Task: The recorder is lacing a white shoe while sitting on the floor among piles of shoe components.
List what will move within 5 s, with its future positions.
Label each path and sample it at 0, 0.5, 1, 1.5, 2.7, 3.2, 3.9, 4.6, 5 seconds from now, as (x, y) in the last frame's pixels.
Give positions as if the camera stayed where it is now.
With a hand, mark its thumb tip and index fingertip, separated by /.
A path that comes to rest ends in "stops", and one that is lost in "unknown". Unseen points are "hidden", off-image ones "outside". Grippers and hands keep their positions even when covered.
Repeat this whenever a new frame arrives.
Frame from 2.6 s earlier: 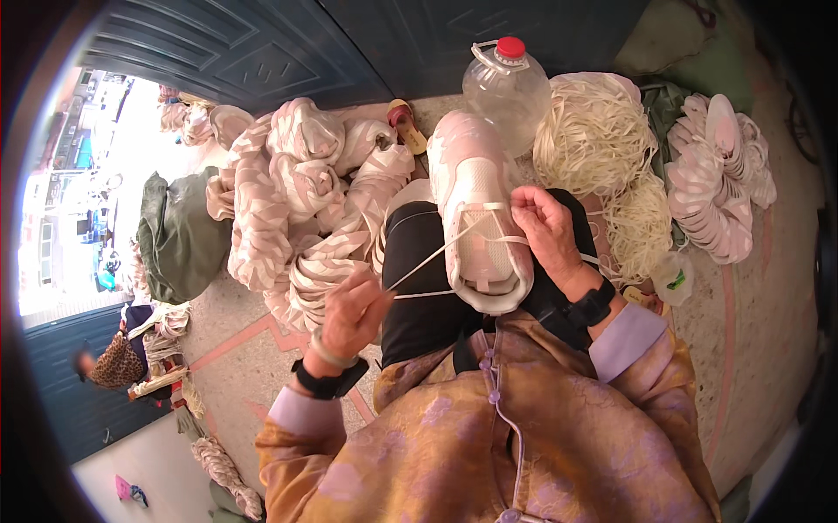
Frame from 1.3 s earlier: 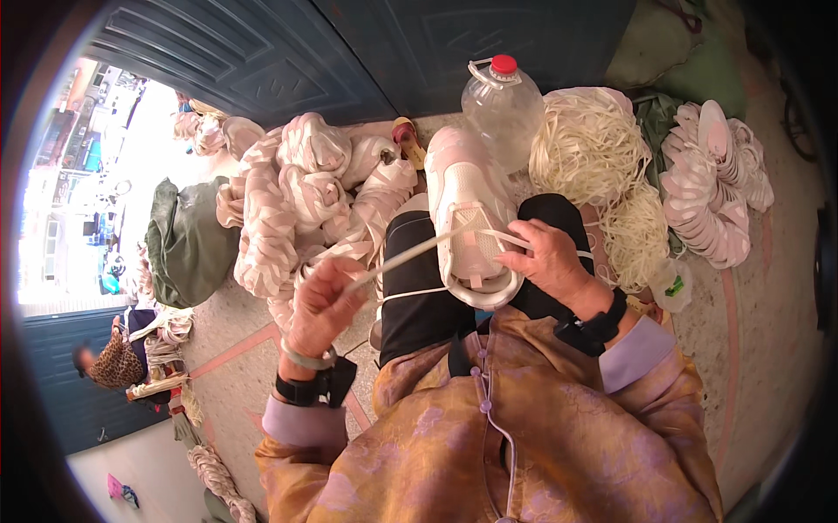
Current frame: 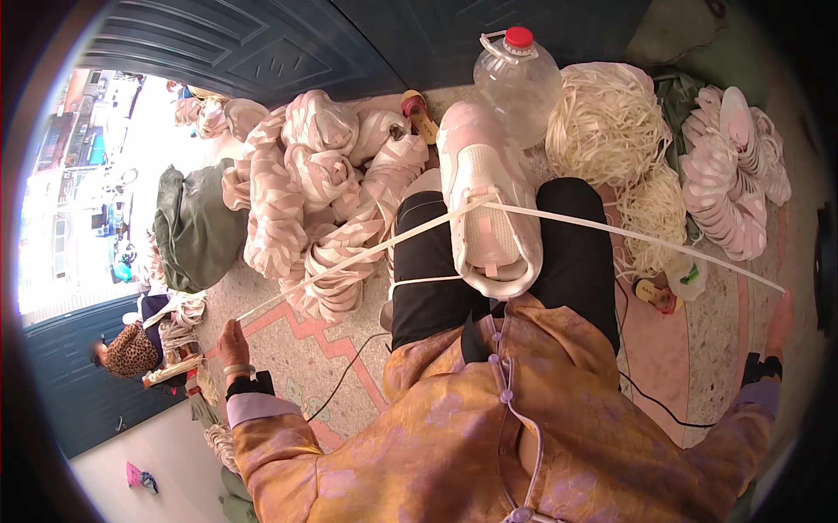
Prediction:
left hand: (236, 321)/(236, 325) (266, 300)/(263, 309) (381, 291)/(386, 308) (443, 221)/(448, 206) (433, 225)/(439, 234) (399, 235)/(404, 247) (442, 210)/(445, 213) (449, 204)/(453, 212) (458, 206)/(452, 207)
right hand: (782, 296)/(785, 288) (717, 289)/(719, 285) (640, 300)/(641, 310) (527, 204)/(521, 211) (541, 180)/(537, 188) (534, 186)/(532, 191) (514, 192)/(513, 194) (513, 203)/(523, 204) (525, 217)/(534, 219)

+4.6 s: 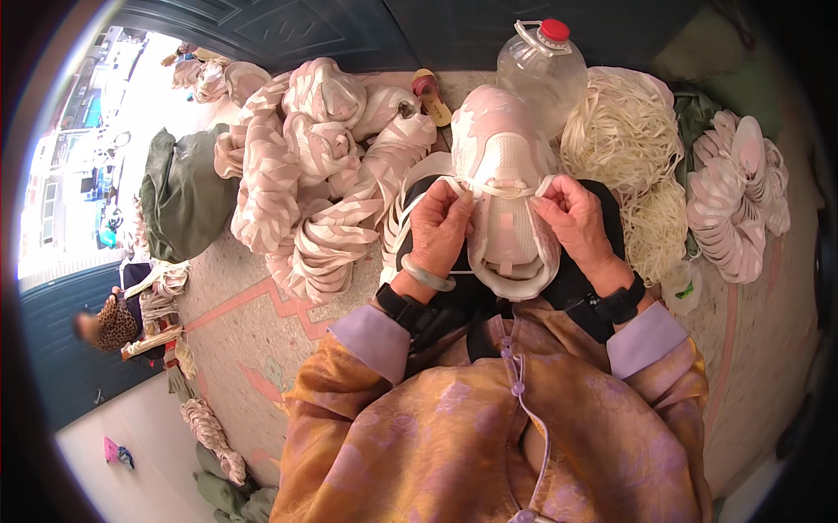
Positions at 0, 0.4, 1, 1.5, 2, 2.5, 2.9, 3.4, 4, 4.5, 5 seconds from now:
white and pink sneaker: (505, 194) (506, 194) (505, 188) (501, 183) (502, 197) (506, 192) (509, 192) (511, 194) (505, 198) (500, 187) (493, 180)
flat white shoelace: (504, 191) (506, 191) (500, 190) (492, 179) (511, 195) (506, 195) (508, 197) (509, 200) (506, 201) (505, 172) (497, 173)
left hand: (468, 192)/(471, 202) (477, 195)/(469, 196) (497, 234)/(483, 190) (486, 205)/(489, 186) (488, 215)/(490, 192) (470, 186)/(461, 175) (462, 179)/(474, 195) (472, 195)/(472, 206) (495, 242)/(473, 212) (482, 223)/(462, 225) (474, 215)/(456, 214)
right hand: (535, 199)/(544, 201) (546, 216)/(555, 218) (525, 210)/(521, 205) (495, 191)/(497, 192) (633, 272)/(634, 273) (647, 287)/(645, 276) (570, 245)/(570, 223) (601, 251)/(601, 253) (605, 266)/(618, 247) (533, 221)/(543, 189) (526, 219)/(536, 186)

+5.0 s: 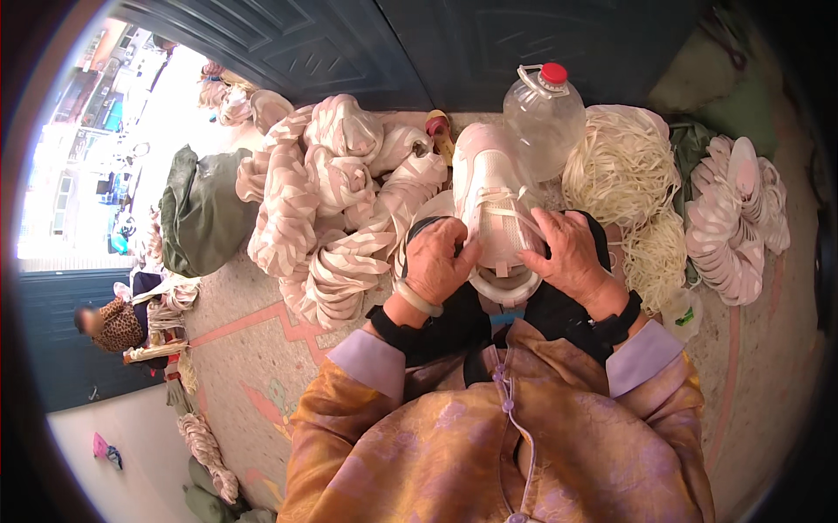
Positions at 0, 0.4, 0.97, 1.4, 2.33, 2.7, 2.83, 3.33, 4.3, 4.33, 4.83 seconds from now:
white and pink sneaker: (496, 213) (506, 202) (504, 202) (512, 206) (512, 217) stops
flat white shoelace: (500, 207) (522, 215) (517, 214) (523, 215) (492, 225) (509, 224) stops
left hand: (479, 244)/(463, 243) (514, 215)/(513, 211) (513, 224)/(509, 220) (521, 229)/(522, 219) (315, 314)/(310, 315) (460, 240)/(457, 231) (478, 241)/(471, 234) (480, 245)/(472, 243) (477, 250)/(469, 254) (476, 249)/(469, 253) (393, 262)/(389, 265)
right hand: (526, 248)/(535, 218) (538, 260)/(541, 240) (528, 235)/(529, 199) (537, 239)/(540, 201) (541, 238)/(554, 201) (547, 226)/(545, 205) (544, 224)/(537, 210) (536, 220)/(545, 228) (527, 222)/(536, 224) (526, 221)/(537, 223) (530, 220)/(537, 215)

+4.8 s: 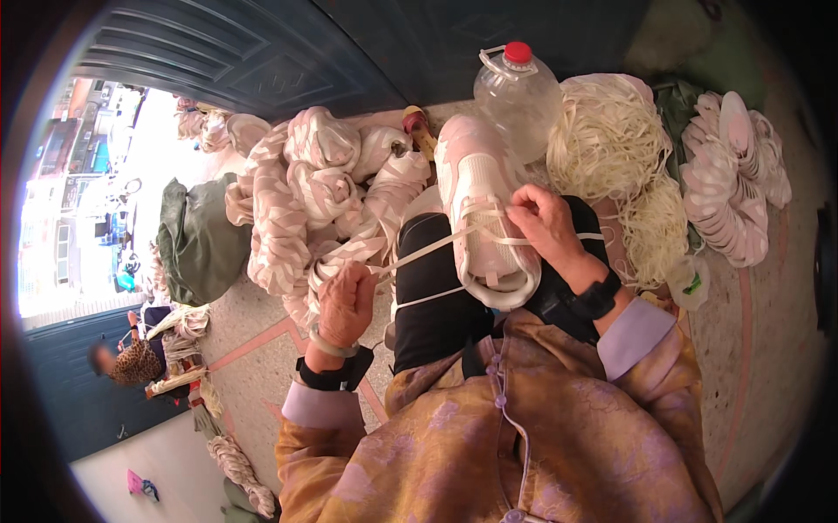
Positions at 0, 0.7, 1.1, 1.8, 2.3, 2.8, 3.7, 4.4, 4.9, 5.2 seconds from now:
left hand: (373, 277)/(369, 281) (372, 255)/(372, 250) (348, 292)/(346, 284) (302, 297)/(310, 308) (446, 251)/(449, 263) (450, 249)/(454, 259) (454, 232)/(457, 237) (458, 225)/(463, 223) stops
right hand: (508, 212)/(514, 206) (564, 225)/(568, 225) (634, 225)/(632, 217) (673, 263)/(670, 267) (546, 253)/(538, 262) (548, 254)/(538, 254) (530, 222)/(530, 224) (527, 211)/(530, 215) stops

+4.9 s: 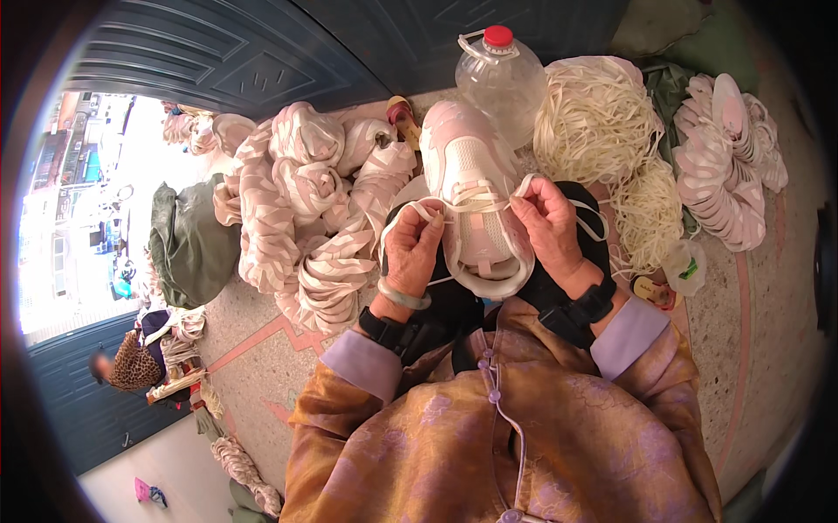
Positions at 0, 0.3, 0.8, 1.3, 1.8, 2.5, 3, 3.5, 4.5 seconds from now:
flat white shoelace: (477, 204) (477, 204) (471, 204) (473, 204) (473, 204) (471, 201) (465, 190) (476, 199) (474, 204)
left hand: (439, 217)/(444, 209) (437, 218)/(442, 207) (434, 221)/(438, 213) (437, 212)/(440, 211) (443, 212)/(437, 217) (467, 237)/(449, 215) (457, 228)/(456, 204) (455, 231)/(455, 205) (413, 196)/(418, 201)
right hand: (514, 199)/(519, 201) (513, 199)/(520, 202) (503, 206)/(510, 201) (507, 211)/(518, 214) (511, 215)/(519, 216) (488, 227)/(487, 224) (464, 207)/(464, 203) (508, 225)/(508, 227) (632, 267)/(629, 255)

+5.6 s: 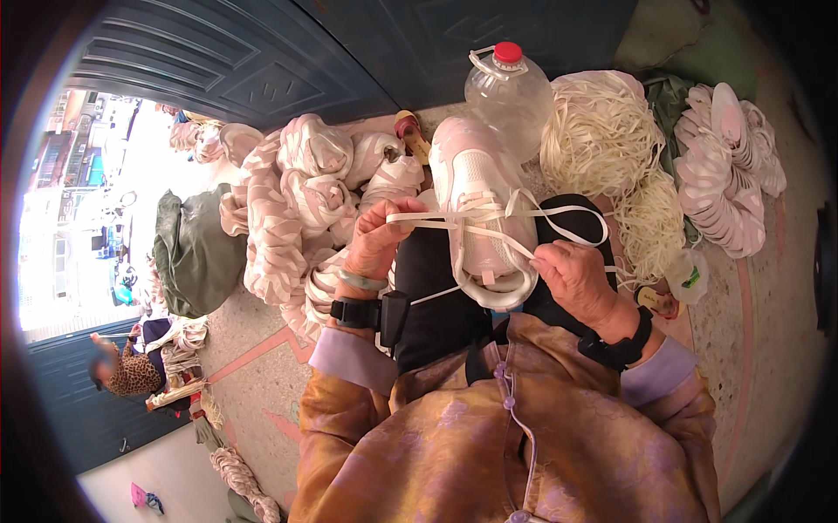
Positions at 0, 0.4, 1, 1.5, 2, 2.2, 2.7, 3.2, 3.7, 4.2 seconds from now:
flat white shoelace: (482, 218) (482, 217) (500, 220) (499, 212) (477, 219) (474, 223) (486, 226) stops
left hand: (404, 225)/(401, 224) (416, 225)/(414, 224) (496, 232)/(495, 222) (496, 227)/(497, 217) (351, 322)/(349, 321) (332, 354)/(333, 352) (438, 242)/(430, 227) (464, 255)/(448, 247) (470, 270)/(461, 269) (453, 324)/(445, 325)
right hand: (536, 262)/(543, 262) (566, 270)/(573, 271) (505, 251)/(512, 210) (512, 236)/(512, 216) (520, 242)/(516, 221) (517, 245)/(514, 224) (517, 250)/(524, 206) (517, 220)/(523, 220) (501, 223)/(518, 223) (499, 228)/(515, 227)

